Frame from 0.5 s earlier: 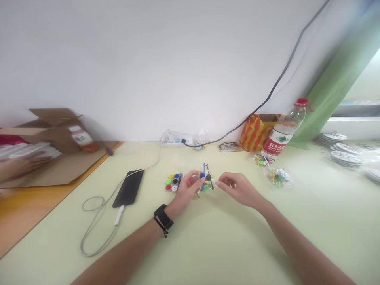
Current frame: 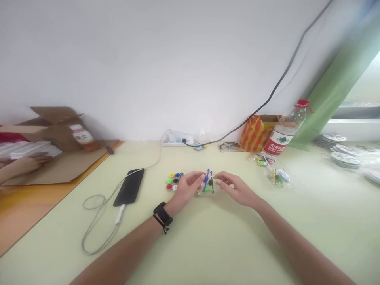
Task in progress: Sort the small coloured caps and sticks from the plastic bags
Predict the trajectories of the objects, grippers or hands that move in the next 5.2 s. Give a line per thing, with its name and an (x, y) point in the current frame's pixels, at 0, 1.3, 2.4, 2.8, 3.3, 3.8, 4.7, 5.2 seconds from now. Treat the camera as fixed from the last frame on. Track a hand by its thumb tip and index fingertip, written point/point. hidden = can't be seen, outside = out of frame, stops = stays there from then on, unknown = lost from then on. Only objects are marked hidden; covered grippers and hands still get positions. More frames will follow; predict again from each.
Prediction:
clear plastic bag of coloured parts: (207, 184) (206, 190) (215, 202) (209, 199) (208, 194) (208, 195) (207, 207) (207, 209)
left hand: (205, 176)/(207, 175) (202, 174)/(206, 174) (210, 183)/(211, 186) (210, 184)/(207, 186) (203, 178)/(200, 178) (197, 175)/(201, 176) (209, 184)/(209, 181) (208, 185)/(208, 187)

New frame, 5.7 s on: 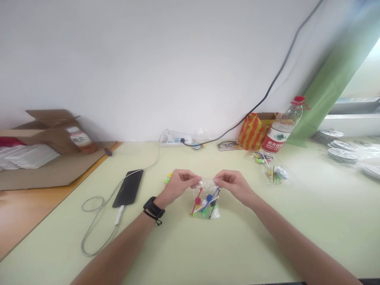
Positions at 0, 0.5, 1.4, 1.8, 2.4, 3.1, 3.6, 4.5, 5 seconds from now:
clear plastic bag of coloured parts: (205, 202) (204, 198) (206, 194) (206, 192) (205, 190) (206, 194) (206, 205) (243, 160) (249, 165)
left hand: (201, 179)/(201, 182) (200, 179)/(199, 178) (198, 178)/(197, 176) (196, 178)/(197, 176) (198, 178)/(198, 175) (202, 181)/(202, 182) (208, 191)/(209, 190) (206, 174)/(211, 170) unknown
right hand: (215, 181)/(214, 184) (215, 182)/(214, 180) (216, 178)/(215, 178) (219, 177)/(216, 177) (217, 177)/(215, 177) (216, 180)/(213, 176) (210, 188)/(211, 194) (239, 166)/(237, 171) (241, 173)/(238, 175)

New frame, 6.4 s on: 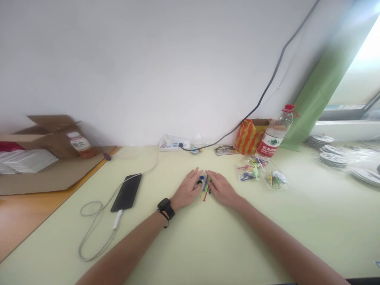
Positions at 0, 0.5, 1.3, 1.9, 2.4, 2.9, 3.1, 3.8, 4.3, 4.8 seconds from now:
white cap: (186, 186) (192, 184) (191, 180) (202, 193) (200, 192) (195, 184) (192, 182) (199, 187) stops
white stick: hidden (210, 185) (208, 185) (211, 181) (210, 178) (211, 181) (210, 184) (211, 177) (200, 187) (202, 189)
red cap: (180, 187) (188, 185) (184, 175) stops
red stick: (207, 193) (204, 182) stops
black cap: (199, 182) (198, 174) stops
bunch of coloured sticks: (205, 186) (205, 183) (204, 177) stops
left hand: (201, 184)/(204, 172) (193, 187)/(198, 184) (195, 182)/(194, 180) (206, 198)/(206, 197) (205, 195)/(204, 196) (199, 186)/(196, 187) (196, 182)/(195, 183) (204, 193)/(202, 187) (204, 190)/(206, 185) (206, 192)/(206, 187)
right hand: (210, 183)/(205, 173) (217, 187)/(209, 185) (214, 183)/(212, 185) (215, 179)/(215, 183) (215, 179)/(214, 181) (213, 182)/(211, 182) (211, 186)/(209, 186) (214, 176)/(212, 176) (205, 186)/(202, 185) (206, 189)/(206, 190)

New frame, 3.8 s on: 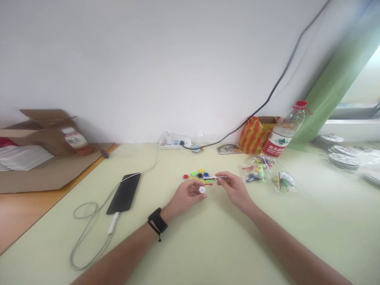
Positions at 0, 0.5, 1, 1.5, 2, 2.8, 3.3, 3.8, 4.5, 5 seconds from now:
white stick: (214, 178) (202, 189) (205, 190) (207, 193) (206, 196) (206, 188) stops
left hand: (208, 197)/(205, 189) (208, 193)/(209, 188) (210, 195)/(209, 190) (210, 197)/(208, 195) (209, 195)/(208, 194) (204, 189)/(204, 183) (204, 189)/(204, 183) (204, 188)/(206, 184) (206, 189)/(207, 186) (203, 187)/(205, 184)
right hand: (218, 177)/(216, 177) (208, 189)/(205, 187) (209, 192)/(209, 193) (211, 189)/(210, 189) (212, 187)/(210, 184) (214, 184)/(211, 189) (214, 184)/(217, 189) (212, 191)/(212, 169) (208, 192)/(209, 187) (215, 184)/(223, 203)

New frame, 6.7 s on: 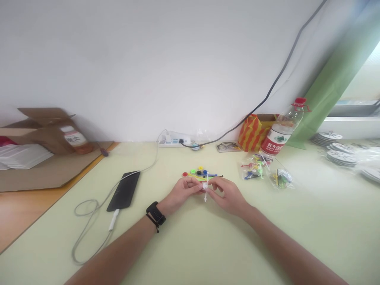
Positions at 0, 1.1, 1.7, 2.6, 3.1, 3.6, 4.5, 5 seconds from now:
white cap: (205, 186) (235, 175) stops
white stick: (207, 187) hidden (238, 175) stops
red cap: (185, 174) hidden (186, 175) (200, 185) (209, 192) (209, 192) (209, 192) (206, 189)
red stick: (204, 182) (204, 182) (204, 182) (206, 181) (208, 188) (206, 187) (207, 190) (209, 188)
left hand: (203, 187)/(203, 189) (188, 172)/(188, 174) (187, 177)/(188, 175) (205, 194)/(209, 184) (208, 199)/(214, 197) (198, 187)/(199, 189) (200, 192)/(200, 194) (203, 195)/(208, 192)
right hand: (209, 190)/(209, 188) (236, 178)/(238, 179) (214, 189)/(208, 183) (215, 188)/(207, 184) (216, 187)/(214, 190) (217, 186)/(217, 189) (216, 191)/(214, 193) (212, 187)/(212, 189)

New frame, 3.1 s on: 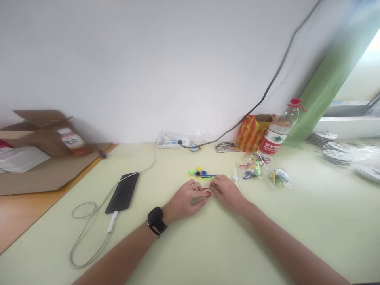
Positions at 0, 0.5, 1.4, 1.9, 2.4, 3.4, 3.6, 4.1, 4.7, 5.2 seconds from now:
left hand: (206, 200)/(213, 197) (197, 188)/(198, 190) (199, 193)/(199, 195) (201, 196)/(206, 193) (204, 198)/(205, 194) (189, 176)/(191, 175) (185, 177)/(188, 175) (186, 179)/(189, 175) (186, 178)/(184, 181) (183, 178)/(181, 179)
right hand: (214, 187)/(212, 191) (216, 187)/(215, 190) (214, 191)/(213, 194) (211, 187)/(210, 190) (212, 189)/(212, 192) (219, 171)/(222, 183) (221, 171)/(221, 178) (224, 174)/(223, 176) (222, 176)/(222, 179) (222, 176)/(222, 179)

